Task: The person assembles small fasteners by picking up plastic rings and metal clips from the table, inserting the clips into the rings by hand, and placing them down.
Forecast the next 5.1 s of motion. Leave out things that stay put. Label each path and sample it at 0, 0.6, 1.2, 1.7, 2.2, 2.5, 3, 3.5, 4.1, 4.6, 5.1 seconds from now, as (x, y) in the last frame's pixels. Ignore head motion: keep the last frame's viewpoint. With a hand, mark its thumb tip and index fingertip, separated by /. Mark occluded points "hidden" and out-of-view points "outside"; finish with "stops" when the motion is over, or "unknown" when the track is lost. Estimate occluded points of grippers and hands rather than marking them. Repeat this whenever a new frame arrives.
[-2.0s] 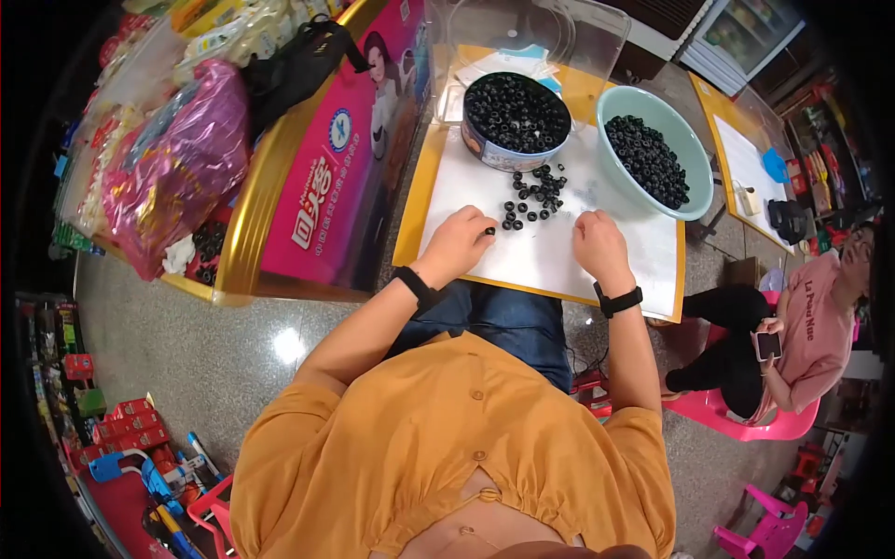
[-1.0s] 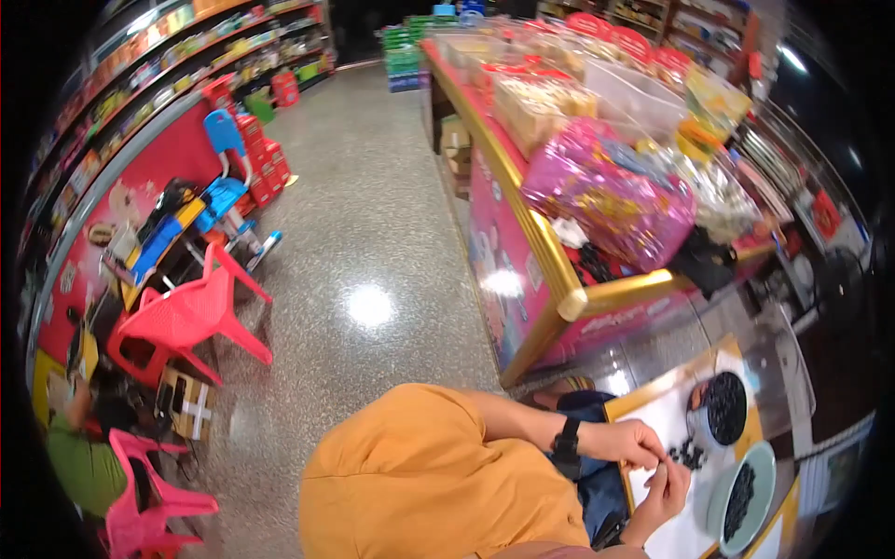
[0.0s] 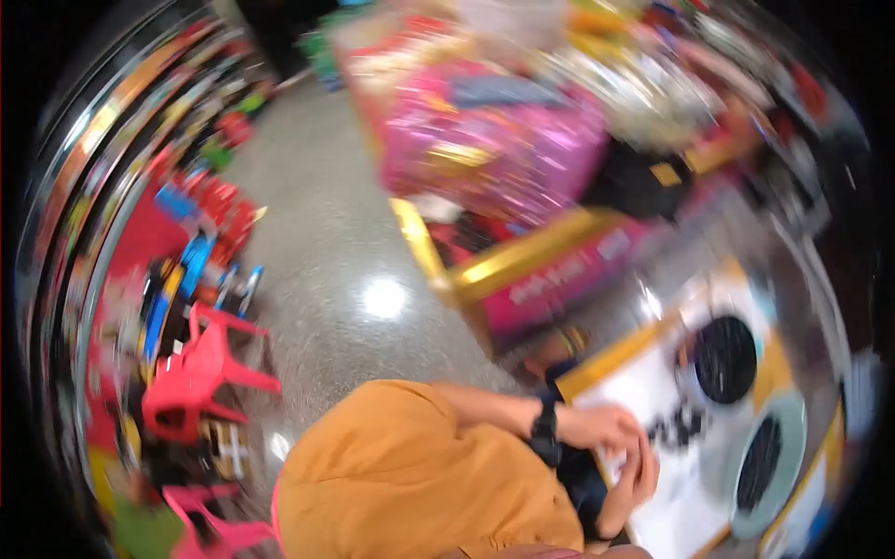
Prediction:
black plastic ring: hidden (641, 434) (640, 436) (648, 439) (648, 446) (649, 446) (645, 459) (640, 459) (645, 444) (657, 465) (654, 471)
small black plastic insert: hidden hidden hidden (658, 444) (654, 451) (654, 450) (648, 465) hidden hidden hidden hidden
left hand: (636, 442)/(642, 450) (636, 435)/(644, 438) (634, 438)/(646, 438) (641, 444)/(655, 437) (640, 447)/(658, 440) (640, 449)/(659, 441) (638, 463)/(660, 458) (634, 467)/(650, 463) (651, 473)/(658, 454) (646, 477)/(669, 471) (644, 479)/(664, 477)
right hand: (633, 453)/(639, 437) (680, 460)/(683, 456) (686, 438)/(689, 437) (660, 447)/(659, 438) (657, 456)/(657, 446) (658, 456)/(658, 447) (655, 469)/(645, 451) (645, 464)/(635, 451) (643, 455)/(642, 430) (674, 477)/(649, 456) (674, 483)/(645, 458)

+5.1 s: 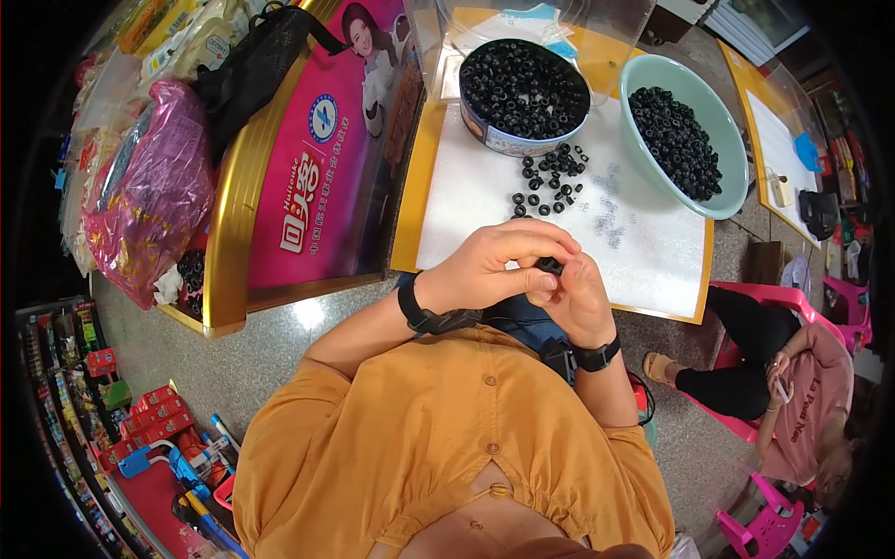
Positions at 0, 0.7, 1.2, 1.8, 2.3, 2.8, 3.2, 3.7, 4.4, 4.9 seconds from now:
black plastic ring: (547, 264) (521, 216) (528, 222) (551, 238) hidden hidden hidden hidden hidden hidden
black plastic ring: hidden hidden hidden hidden (527, 222) (526, 232) (526, 241) (521, 246) (534, 252) (546, 246)
left hand: (546, 280)/(565, 260) (552, 224)/(549, 209) (562, 227)/(556, 210) (549, 253)/(562, 227) (517, 236)/(521, 222) (512, 234)/(518, 226) (527, 253)/(541, 227) (524, 259)/(531, 238) (532, 261)/(537, 246) (546, 255)/(552, 242)
right hand: (580, 260)/(528, 258) (533, 221)/(520, 228) (544, 219)/(526, 230) (578, 227)/(536, 246) (689, 156)/(701, 133) (570, 191)/(572, 180) (535, 236)/(530, 241) (630, 190)/(628, 187) (639, 220)/(639, 216) (567, 252)/(565, 243)

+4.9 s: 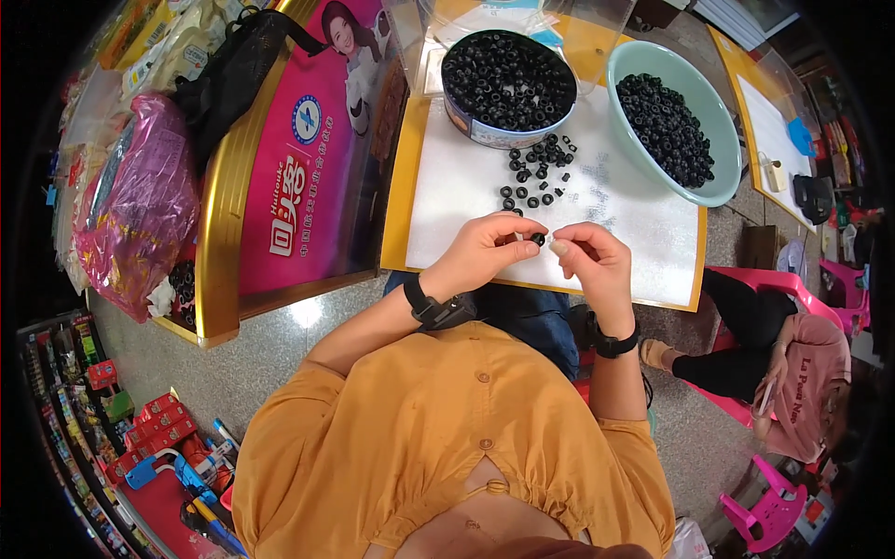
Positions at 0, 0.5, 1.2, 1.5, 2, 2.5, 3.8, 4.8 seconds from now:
black plastic ring: (537, 239) (523, 241) (496, 224) (505, 224) (507, 219) (514, 226) (524, 240) (523, 255)
small black plastic insert: hidden hidden hidden hidden (541, 219) (544, 232) (539, 240) (535, 256)
left hand: (536, 249)/(542, 235) (516, 244)/(531, 235) (491, 232)/(505, 220) (499, 234)/(512, 219) (507, 233)/(513, 210) (511, 238)/(523, 217) (519, 251)/(529, 226) (517, 266)/(531, 240)
right hand: (557, 245)/(556, 236) (529, 247)/(528, 230) (579, 179)/(578, 173) (577, 180)/(578, 172) (541, 223)/(539, 207) (544, 241)/(545, 224) (538, 250)/(540, 231) (544, 256)/(538, 235)

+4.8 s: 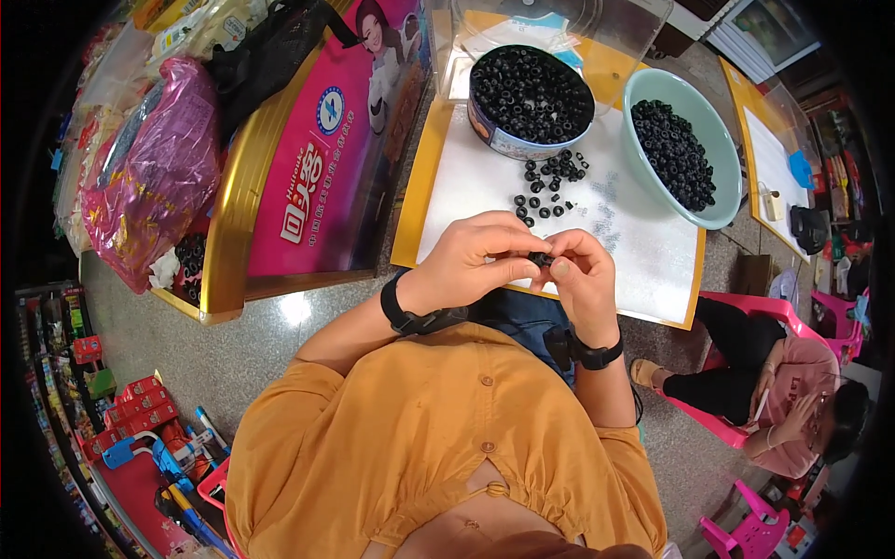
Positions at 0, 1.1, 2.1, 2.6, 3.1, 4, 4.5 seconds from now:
black plastic ring: (537, 259) (532, 273) (558, 274) (561, 291) (557, 274) (521, 288) hidden
small black plastic insert: (548, 260) hidden hidden hidden hidden (548, 260) (527, 224)
left hand: (530, 268)/(546, 244) (531, 285)/(546, 271) (569, 305)/(577, 268) (560, 313)/(585, 290) (561, 287)/(577, 279) (541, 273)/(562, 258) (511, 229)/(520, 221)
right hand: (557, 260)/(552, 240) (546, 269)/(518, 274) (566, 285)/(555, 284) (599, 300)/(537, 284) (587, 288)/(538, 285) (561, 261)/(531, 269) (550, 241)/(533, 240)

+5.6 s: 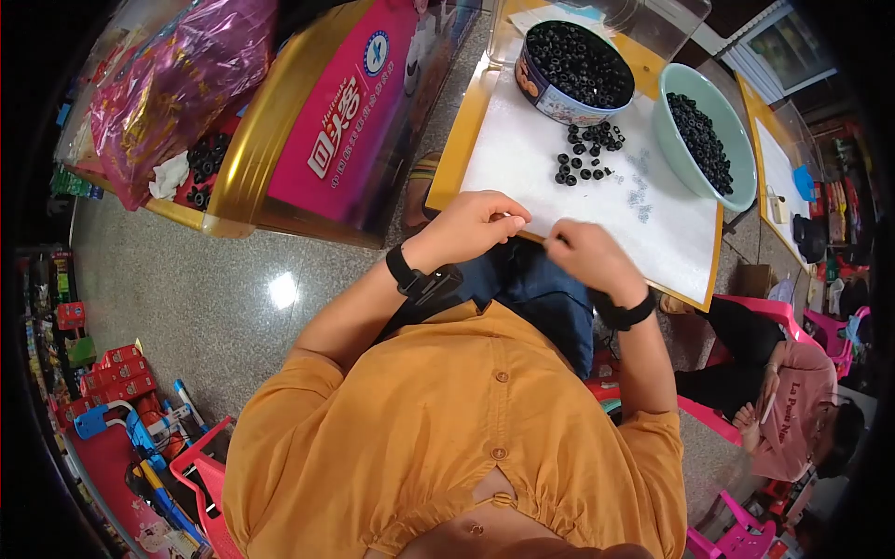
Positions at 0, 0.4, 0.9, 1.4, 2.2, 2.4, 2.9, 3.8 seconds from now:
black plastic ring: hidden (579, 194) (576, 197) (572, 198) (554, 206) (551, 207) (567, 222) (557, 223)
left hand: (520, 221)/(526, 220) (553, 205)/(558, 204) (570, 202)/(575, 195) (567, 201)/(572, 193) (539, 215)/(554, 210) (545, 209)/(558, 201) (567, 228)/(574, 221) (554, 226)/(564, 219)
right hand: (553, 239)/(556, 241) (589, 207)/(588, 190) (607, 206)/(600, 190) (601, 201)/(598, 192) (611, 213)/(610, 204) (600, 217)/(598, 210) (579, 232)/(579, 218) (596, 215)/(598, 199)

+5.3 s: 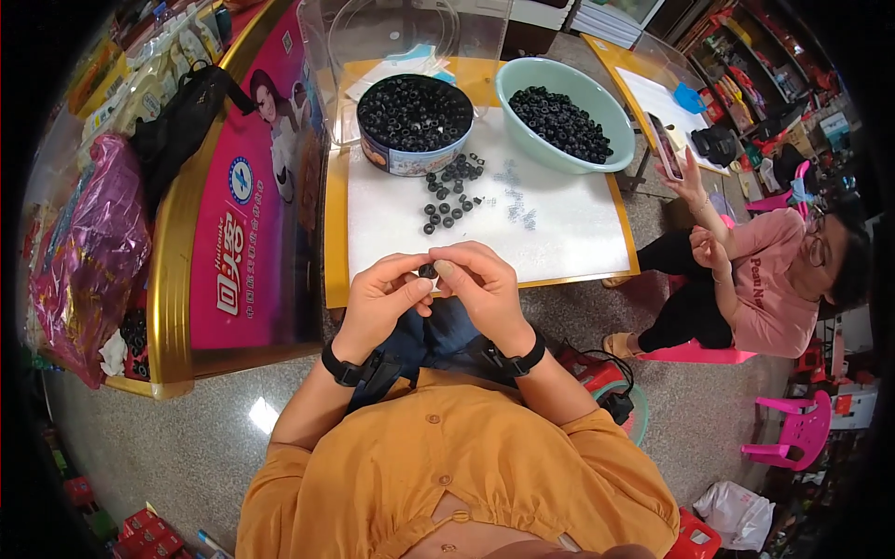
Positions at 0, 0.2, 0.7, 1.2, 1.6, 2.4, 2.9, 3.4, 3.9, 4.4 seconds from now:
black plastic ring: (427, 271) (429, 274) (431, 277) (433, 280) (441, 278) (442, 283) (443, 287) (443, 287) (447, 303) (443, 306)
small black plastic insert: hidden hidden (442, 280) (442, 284) (461, 282) (453, 284) (453, 286) (454, 285) (457, 303) (451, 307)
left hand: (424, 281)/(432, 257) (428, 284)/(435, 260) (432, 289)/(439, 264) (433, 292)/(440, 266) (438, 290)/(448, 265) (441, 298)/(447, 271) (442, 299)/(449, 275) (443, 299)/(448, 274) (444, 319)/(452, 289) (448, 321)/(455, 299)
right hand: (443, 267)/(434, 254) (446, 271)/(438, 257) (450, 288)/(447, 273) (450, 292)/(449, 278) (465, 288)/(468, 275) (460, 291)/(461, 277) (459, 290)/(462, 277) (458, 291)/(460, 280) (468, 295)/(437, 296) (462, 300)/(433, 300)

